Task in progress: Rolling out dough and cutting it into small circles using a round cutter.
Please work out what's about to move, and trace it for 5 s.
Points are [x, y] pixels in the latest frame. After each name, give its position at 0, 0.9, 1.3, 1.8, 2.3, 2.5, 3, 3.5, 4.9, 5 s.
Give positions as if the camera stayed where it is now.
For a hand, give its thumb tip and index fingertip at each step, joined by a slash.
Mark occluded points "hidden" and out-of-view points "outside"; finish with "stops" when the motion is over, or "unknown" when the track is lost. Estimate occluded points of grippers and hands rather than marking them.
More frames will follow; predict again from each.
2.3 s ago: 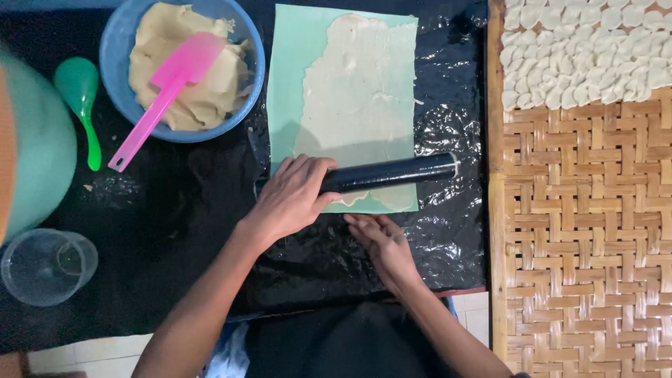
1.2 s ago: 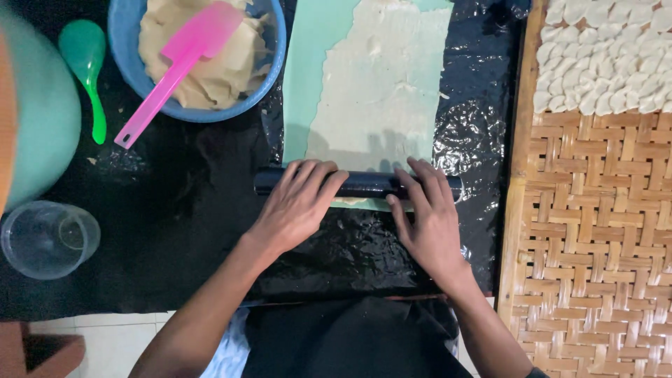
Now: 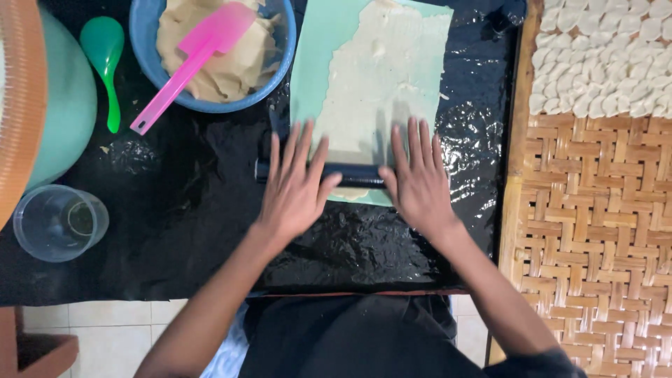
black rolling pin: [352, 175] [347, 176] [326, 164] [313, 143] [340, 171] [329, 162] [310, 138] [303, 128] [375, 182] [370, 173]
left hand: [339, 176]/[324, 136] [325, 203]/[299, 172] [294, 170]/[261, 136] [298, 171]/[277, 144] [325, 206]/[305, 179] [312, 190]/[291, 159] [291, 168]/[258, 138] [284, 172]/[264, 146] [349, 205]/[333, 169] [350, 186]/[325, 149]
right hand: [381, 168]/[399, 126] [354, 168]/[347, 130] [323, 131]/[312, 90] [329, 55]/[332, 27] [370, 162]/[365, 132] [349, 150]/[347, 110] [305, 94]/[307, 44] [365, 152]/[367, 118] [371, 202]/[375, 166] [363, 187]/[369, 149]

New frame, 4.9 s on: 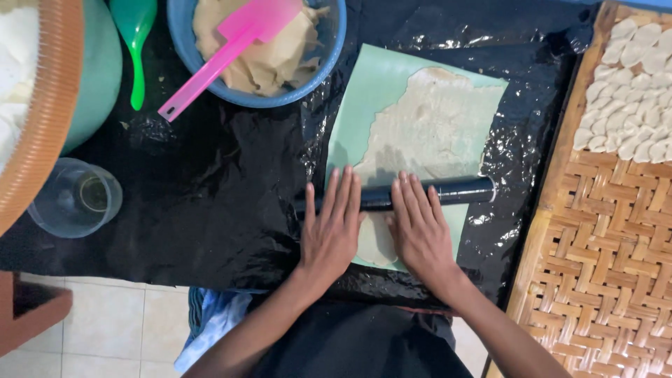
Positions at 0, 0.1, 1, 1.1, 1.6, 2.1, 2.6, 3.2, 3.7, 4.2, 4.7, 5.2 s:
black rolling pin: [395, 196] [392, 187] [389, 191] [388, 183] [392, 137] [407, 149] [419, 189] [430, 146] [428, 153] [429, 186] [436, 145] [441, 139]
green sheet with rolled dough: [410, 161] [410, 161] [410, 161] [410, 161] [410, 161] [405, 178] [402, 191] stops
left hand: [365, 215]/[354, 177] [370, 197]/[348, 155] [351, 228]/[347, 194] [356, 213]/[347, 176] [362, 141]/[347, 97] [361, 171]/[363, 139] [380, 198]/[379, 160] [414, 96]/[396, 38] [387, 156]/[396, 120] [388, 198]/[392, 171] [422, 104]/[410, 50] [406, 133]/[406, 105]
right hand: [388, 216]/[398, 179] [382, 200]/[394, 161] [387, 208]/[399, 172] [383, 194]/[400, 156] [389, 91]/[414, 47] [415, 74]/[417, 67] [411, 200]/[424, 167] [430, 98]/[447, 60] [447, 116]/[461, 86] [429, 202]/[443, 171] [445, 110]/[473, 73] [454, 94]/[452, 90]

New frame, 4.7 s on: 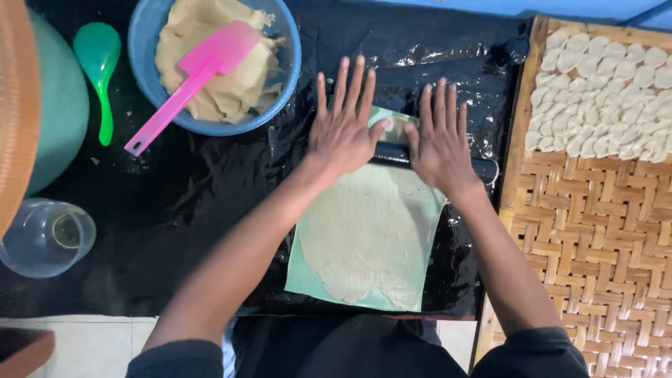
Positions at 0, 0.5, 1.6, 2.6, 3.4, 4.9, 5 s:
black rolling pin: [405, 156] [408, 151] [409, 159] [413, 130] [398, 183] [393, 173] [388, 174]
left hand: [386, 119]/[369, 70] [374, 149]/[371, 123] [372, 160]/[367, 117] [389, 142]/[395, 110] [399, 214]/[378, 184] [403, 212]/[378, 184] [400, 215]/[371, 187]
right hand: [410, 123]/[432, 85] [415, 108]/[415, 103] [419, 164]/[435, 129] [501, 93]/[489, 90] [404, 156]/[419, 116] [383, 130]/[411, 85] [369, 130]/[398, 82]

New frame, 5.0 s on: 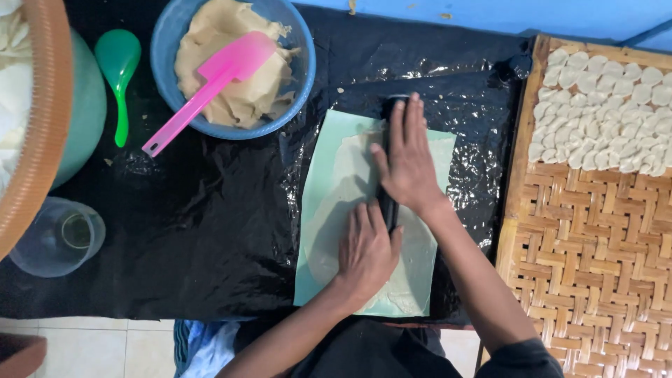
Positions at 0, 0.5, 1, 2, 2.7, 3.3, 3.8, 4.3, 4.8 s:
black rolling pin: [391, 189] [368, 188] [362, 184] [350, 180] [352, 180] [330, 195] [324, 190] [327, 144] [367, 88]
green sheet with rolled dough: [372, 215] [372, 215] [372, 215] [372, 215] [372, 215] [372, 215] [372, 215] [373, 212] [421, 185]
left hand: [401, 230]/[373, 201] [385, 242]/[353, 213] [370, 236]/[351, 211] [369, 241]/[337, 214] [359, 242]/[335, 221] [345, 252]/[315, 231] [333, 246]/[303, 215] [322, 210]/[300, 188] [358, 149]/[339, 135]
right hand: [374, 145]/[404, 102] [305, 156]/[320, 106] [423, 127]/[411, 108] [281, 170]/[301, 114] [365, 187]/[358, 167] [275, 194]/[282, 149] [256, 193]/[250, 170] [470, 143]/[469, 140] [514, 95]/[501, 121]

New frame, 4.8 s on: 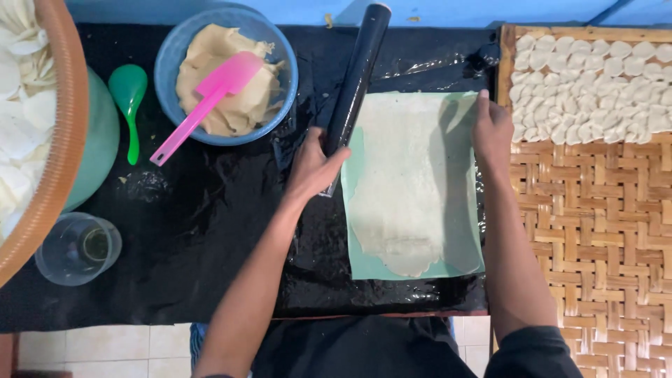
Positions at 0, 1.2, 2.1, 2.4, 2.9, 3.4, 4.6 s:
black rolling pin: [350, 100] [296, 135] stops
pink spatula: [208, 104] [209, 101] [233, 95] [213, 103] [230, 99] [241, 114] [341, 184]
small lump of dough: hidden hidden hidden hidden hidden [293, 72] [359, 139]
left hand: [345, 152]/[328, 142] [227, 97]/[224, 109] [250, 87]/[245, 92] [224, 94]/[219, 100] [244, 97]/[241, 105] [245, 111]/[241, 121] [339, 211]/[339, 174]
right hand: [484, 93]/[478, 118] [280, 113]/[304, 87] [278, 116]/[306, 79] [281, 115]/[313, 80] [282, 118]/[310, 81] [287, 135]/[307, 99] [364, 286]/[352, 270]

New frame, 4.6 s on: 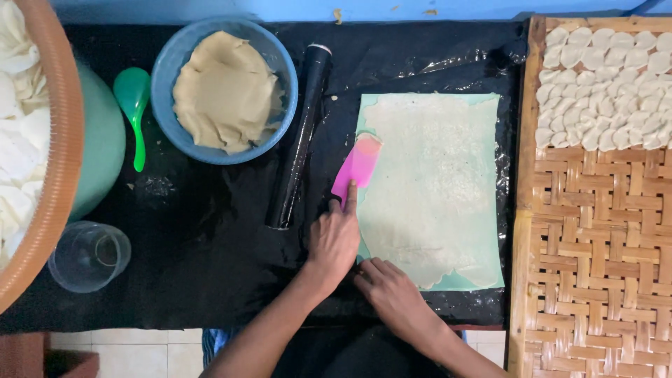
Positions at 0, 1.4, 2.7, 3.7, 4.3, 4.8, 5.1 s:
pink spatula: [345, 192] [350, 186] [297, 161] [240, 110] [295, 177] [337, 199] [346, 204]
small lump of dough: hidden hidden hidden hidden [337, 127] [370, 154] [372, 163]
left hand: [346, 218]/[346, 178] [356, 200]/[352, 168] [299, 186]/[287, 155] [256, 102]/[254, 106] [289, 184]/[292, 164] [336, 216]/[343, 181] [347, 230]/[352, 188]
right hand: [370, 296]/[358, 278] [367, 296]/[360, 285] [358, 286]/[351, 271] [283, 137]/[309, 97] [307, 223]/[311, 193] [369, 275]/[367, 256] [357, 285]/[359, 269]

